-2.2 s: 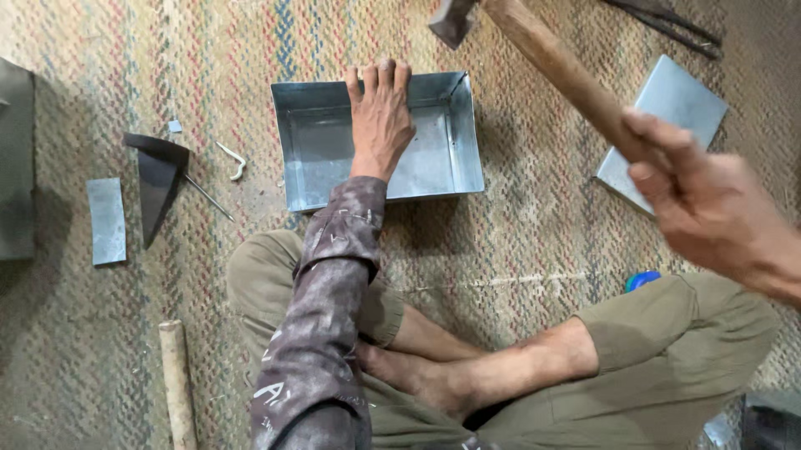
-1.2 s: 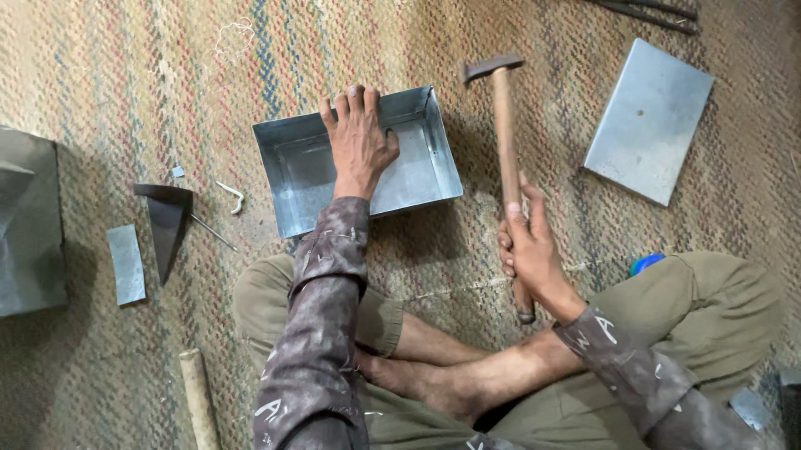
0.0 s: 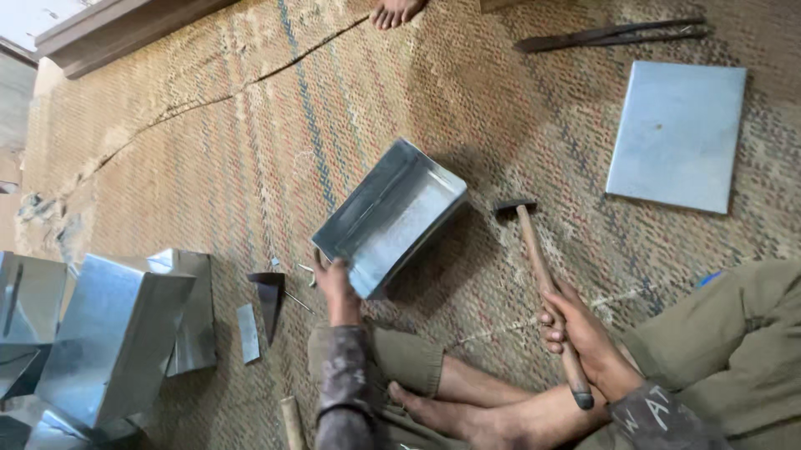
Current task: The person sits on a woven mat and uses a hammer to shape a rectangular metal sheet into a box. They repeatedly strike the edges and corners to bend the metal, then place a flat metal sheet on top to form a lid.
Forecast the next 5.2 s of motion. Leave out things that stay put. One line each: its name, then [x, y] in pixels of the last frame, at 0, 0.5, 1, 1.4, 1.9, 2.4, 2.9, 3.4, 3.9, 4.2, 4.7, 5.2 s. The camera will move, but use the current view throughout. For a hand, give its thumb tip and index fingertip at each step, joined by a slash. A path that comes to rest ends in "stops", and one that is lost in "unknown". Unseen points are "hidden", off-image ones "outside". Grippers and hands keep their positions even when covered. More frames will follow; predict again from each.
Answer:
open rectangular metal box: [390, 217] [406, 194] [391, 215] [388, 225] [409, 214] [420, 210] [417, 210] [426, 202] [432, 196] [433, 199] [408, 220] [415, 230]
wooden-handled hammer: [546, 288] [544, 290] [535, 268] [536, 260] [566, 279] [570, 173] [571, 166] [636, 127] [598, 208] [613, 205] [620, 196] [555, 229]
left hand: [340, 252]/[312, 235] [349, 235]/[338, 225] [411, 261]/[390, 253] [331, 236]/[310, 222] [374, 216]/[355, 197] [373, 188]/[344, 149] [367, 191]/[346, 153] [381, 179]/[354, 140] [390, 168]/[365, 126] [385, 176]/[359, 134] [345, 229]/[328, 178] [355, 251]/[337, 216]
right hand: [546, 294]/[538, 281] [548, 299]/[542, 278] [532, 289]/[531, 271] [531, 280]/[535, 262] [561, 284]/[564, 259] [620, 209]/[608, 175] [635, 185]/[642, 169] [653, 188]/[669, 169] [663, 223]/[664, 210] [675, 214]/[676, 204] [673, 237]/[672, 211] [558, 265]/[563, 226]

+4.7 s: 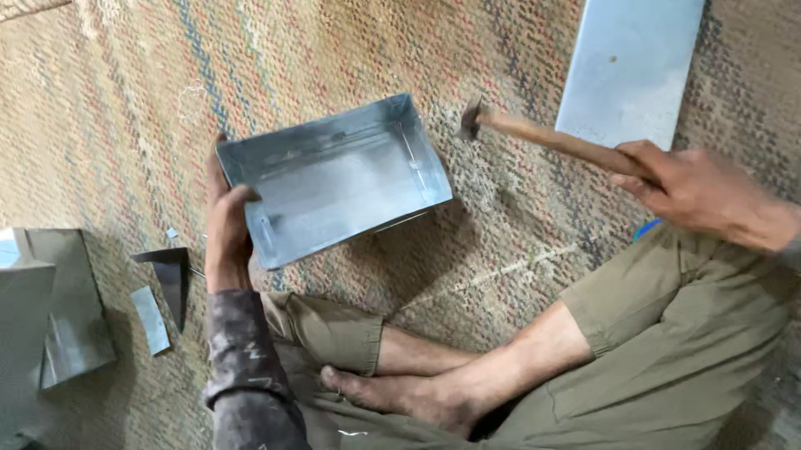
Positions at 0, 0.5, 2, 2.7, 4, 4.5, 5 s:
open rectangular metal box: [334, 180] [346, 188] [345, 188] [351, 186] [257, 157] [248, 166] [251, 176]
wooden-handled hammer: [569, 145] [502, 187] [524, 297] [503, 312] [488, 273] [328, 144] [365, 158]
left hand: [252, 195]/[221, 129] [275, 217]/[246, 176] [271, 210]/[244, 170] [274, 199]/[253, 170] [193, 69]/[141, 61] [164, 63]/[133, 82] [146, 75]/[129, 87]
right hand: [620, 191]/[620, 161] [504, 228]/[510, 182] [526, 321]/[533, 291] [493, 313]/[507, 279] [486, 303]/[491, 270] [384, 201]/[381, 153] [413, 202]/[387, 162]

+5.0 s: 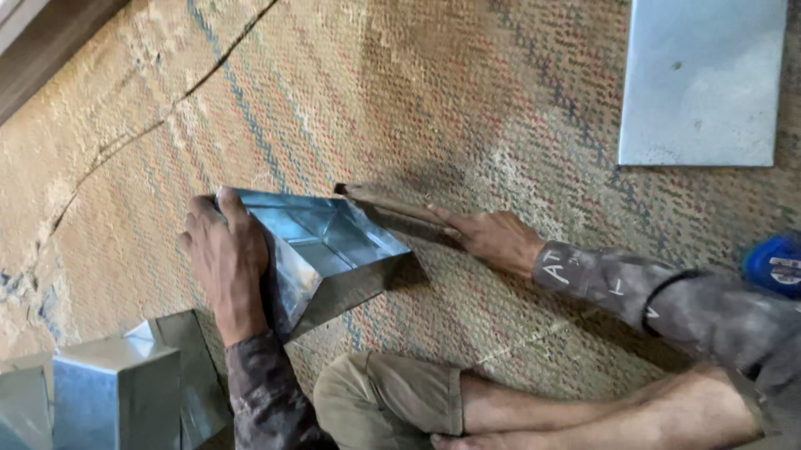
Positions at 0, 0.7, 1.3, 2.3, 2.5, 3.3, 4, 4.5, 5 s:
open rectangular metal box: [319, 256] [313, 256] [303, 256] [302, 259] [311, 260] [312, 258] [317, 256] [289, 293] [292, 284]
wooden-handled hammer: [419, 212] [404, 214] [435, 240] [451, 250] [451, 229] [408, 205] [409, 198] [515, 232] [512, 232]
left hand: [226, 195]/[214, 203] [232, 189]/[213, 202] [229, 197]/[214, 208] [234, 196]/[208, 210] [233, 205]/[207, 215] [234, 206]/[211, 212] [244, 191]/[213, 200] [226, 310]/[180, 292] [230, 316]/[204, 283]
right hand: [474, 247]/[440, 212] [470, 243]/[451, 203] [501, 262]/[491, 237] [519, 289]/[511, 250] [536, 265]/[513, 240] [477, 228]/[462, 208] [459, 221]/[461, 211] [542, 259]/[557, 262] [537, 261]/[548, 255]

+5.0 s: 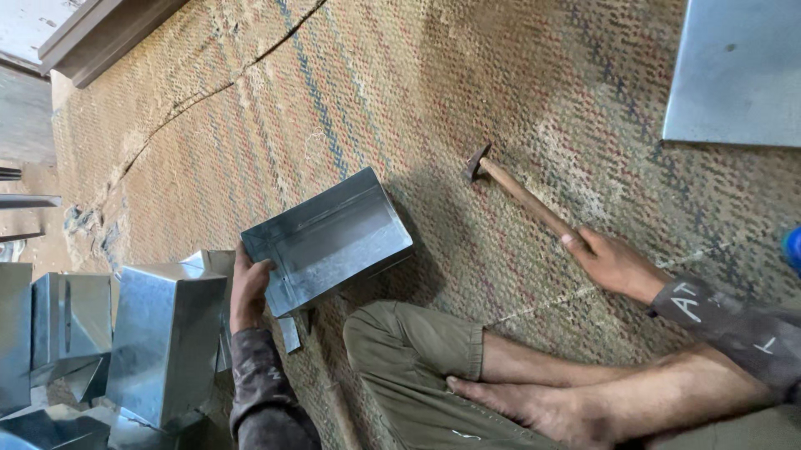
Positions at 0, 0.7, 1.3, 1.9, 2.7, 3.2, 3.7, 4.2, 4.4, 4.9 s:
open rectangular metal box: [328, 243] [422, 167] [447, 140] [349, 184] [345, 171] [355, 160] [363, 156] stops
wooden-handled hammer: [544, 212] [589, 205] [584, 208] [581, 209] [587, 202] [489, 163] [440, 158] [443, 161] [447, 167] [443, 136]
left hand: [271, 261]/[251, 230] [406, 86]/[422, 33] [444, 192]/[390, 202] [312, 211]/[253, 169] [300, 150]/[265, 129] [338, 124]/[282, 75] [344, 123]/[292, 76] [346, 121]/[298, 74] [342, 117]/[296, 73] [337, 114]/[296, 71]
right hand: [567, 241]/[578, 239] [600, 216]/[594, 237] [594, 215]/[587, 237] [582, 205]/[578, 229] [594, 211]/[583, 233] [521, 227]/[528, 181] [479, 203]/[474, 167] [478, 211]/[470, 171] [480, 200]/[467, 170] [492, 193]/[491, 155]

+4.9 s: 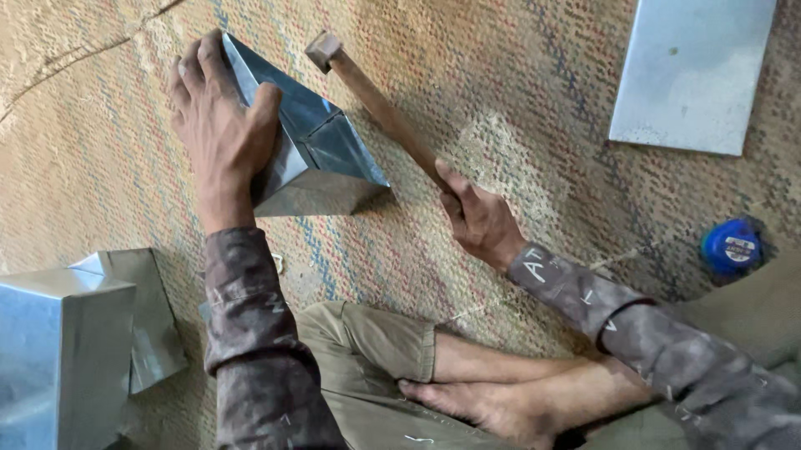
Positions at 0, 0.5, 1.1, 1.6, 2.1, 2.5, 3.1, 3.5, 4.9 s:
open rectangular metal box: [300, 138] [304, 136] [302, 138] [298, 140] [300, 142] [298, 145] [302, 143] [288, 153] [397, 218]
wooden-handled hammer: [394, 125] [419, 155] [434, 174] [441, 201] [428, 182] [410, 140] [405, 109] [473, 180] [536, 237]
flat rectangular metal lid: [691, 67] [691, 67] [691, 67] [691, 67] [691, 67] [691, 67] [691, 67] [691, 67] [700, 50]
left hand: [267, 92]/[209, 32] [265, 94]/[206, 36] [262, 97]/[202, 37] [265, 95]/[202, 34] [266, 102]/[205, 44] [267, 93]/[196, 35] [264, 89]/[205, 32] [239, 129]/[171, 55] [324, 235]/[310, 218]
right hand: [446, 189]/[445, 149] [460, 208]/[458, 179] [485, 230]/[479, 196] [499, 247]/[485, 215] [473, 224]/[470, 189] [460, 190]/[462, 178] [446, 174]/[450, 149] [495, 213]/[498, 216] [694, 87]/[712, 88]

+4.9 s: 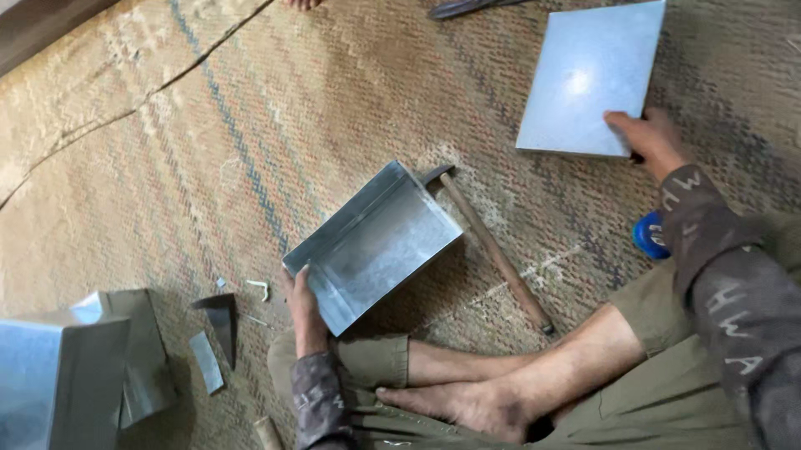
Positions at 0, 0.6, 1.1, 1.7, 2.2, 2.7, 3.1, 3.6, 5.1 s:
open rectangular metal box: [373, 246] [379, 238] [327, 250] [329, 239] [343, 226] [340, 230] [338, 232] [336, 231] [332, 227]
wooden-handled hammer: [493, 247] [493, 247] [493, 247] [491, 245] [434, 172] [350, 143] [366, 148] [412, 189] [461, 223]
flat rectangular metal lid: [591, 80] [573, 107] stops
left hand: [305, 265]/[293, 252] [359, 282]/[315, 267] [299, 268]/[319, 257] [236, 185]/[209, 185] [298, 159]/[263, 141] [282, 174]/[257, 150] stops
right hand: [604, 110]/[624, 111] [594, 121]/[638, 94] [508, 191]/[509, 168] [483, 248]/[487, 204] [465, 237]/[467, 222] [418, 211]/[415, 175] [426, 212]/[422, 177] [447, 228]/[434, 199] [517, 257]/[519, 244]

